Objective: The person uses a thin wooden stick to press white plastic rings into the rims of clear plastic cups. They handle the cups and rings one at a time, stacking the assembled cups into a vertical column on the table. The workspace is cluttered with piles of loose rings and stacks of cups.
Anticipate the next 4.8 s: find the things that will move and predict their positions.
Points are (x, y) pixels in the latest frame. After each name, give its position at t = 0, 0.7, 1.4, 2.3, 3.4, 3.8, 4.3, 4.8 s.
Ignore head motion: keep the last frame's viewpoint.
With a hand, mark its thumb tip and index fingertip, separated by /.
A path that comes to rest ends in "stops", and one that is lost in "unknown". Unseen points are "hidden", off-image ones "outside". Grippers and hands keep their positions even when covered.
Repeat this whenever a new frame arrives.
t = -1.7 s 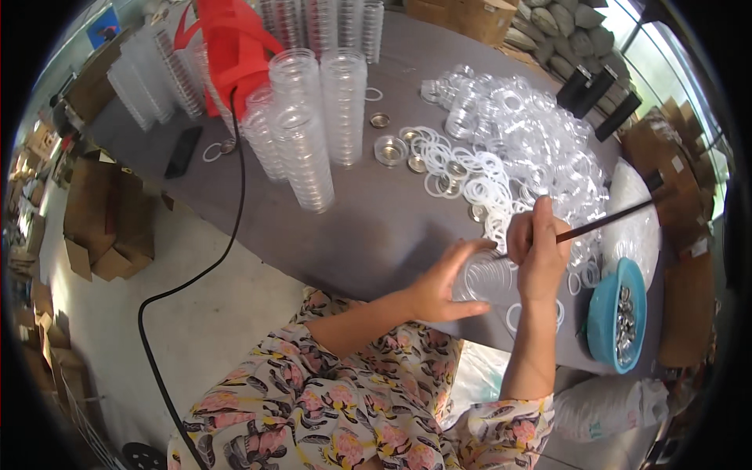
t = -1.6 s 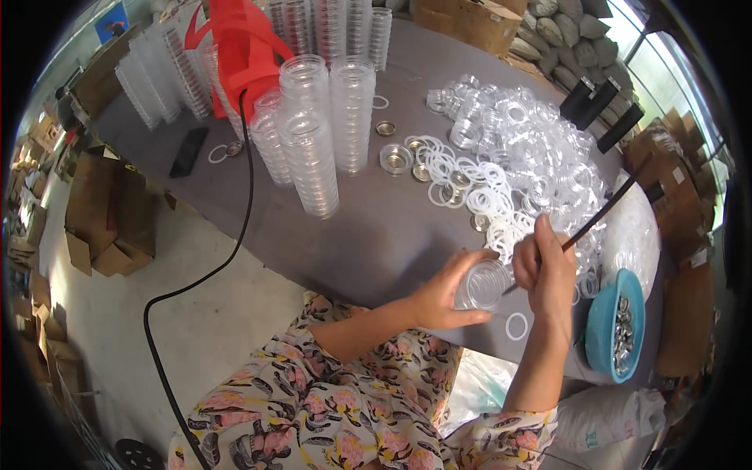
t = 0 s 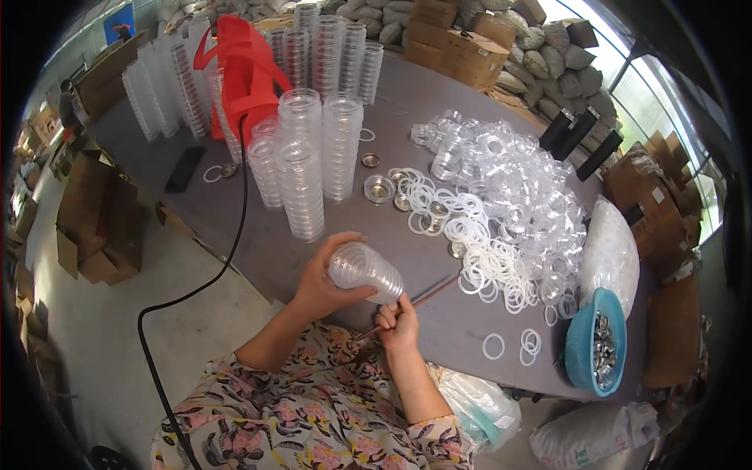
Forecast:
thin wooden stick: (411, 304) (424, 303) (363, 233) (476, 338) (469, 316) (471, 318) (473, 321) (477, 323)
stack of clear plastic cups: (365, 273) (399, 266) (341, 189) stops
clear plastic cup: (378, 189) (378, 189) (378, 189) (404, 182) (390, 208) (378, 226) (390, 242) (381, 292)
small metal cap: (378, 190) (378, 190) (378, 190) (401, 185) (390, 212) (374, 221) (379, 243) (441, 261)
left hand: (373, 292)/(358, 238) (404, 291)/(382, 241) (330, 286)/(321, 255) (410, 208)/(404, 181) (382, 206)/(384, 205) (367, 211)/(373, 215) (381, 254)/(387, 233) (365, 310)/(380, 299)
right hand: (405, 293)/(404, 295) (405, 299)/(407, 281) (352, 221)/(356, 213) (463, 328)/(490, 317) (467, 299)/(485, 290) (469, 299)/(487, 290) (472, 299)/(489, 291) (478, 299)/(492, 292)

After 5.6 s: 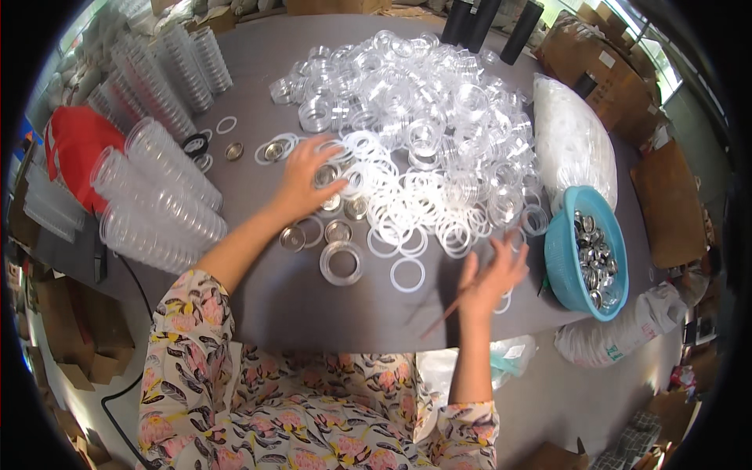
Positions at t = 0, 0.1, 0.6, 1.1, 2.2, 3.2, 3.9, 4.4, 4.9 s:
thin wooden stick: (463, 297) (502, 302) (446, 244) (443, 262) (450, 331) (433, 327) (422, 315) (440, 329) (443, 325)
white plastic ring: (408, 274) (408, 274) (408, 274) (408, 274) (408, 274) (426, 300) (408, 293) stops
clear plastic cup: hidden hidden hidden (385, 164) (438, 303) (427, 304) (408, 293) stops
clear plastic cup: hidden hidden hidden hidden hidden hidden (436, 162) (433, 192) (447, 278)
left hand: (342, 189)/(340, 152) (342, 154)/(333, 110) (388, 109)/(393, 77) (368, 158)/(390, 130) (401, 297)/(397, 292) (404, 319)/(412, 314) (423, 182)/(439, 157) (429, 208)/(442, 196) (417, 239)/(424, 235)
right hand: (472, 259)/(494, 244) (499, 279)/(521, 267) (454, 243)/(468, 235) (451, 239)/(465, 245) (453, 301)/(459, 307) (404, 318)/(444, 310) (384, 314)/(429, 297) (418, 309)/(449, 309) (436, 305)/(456, 307)

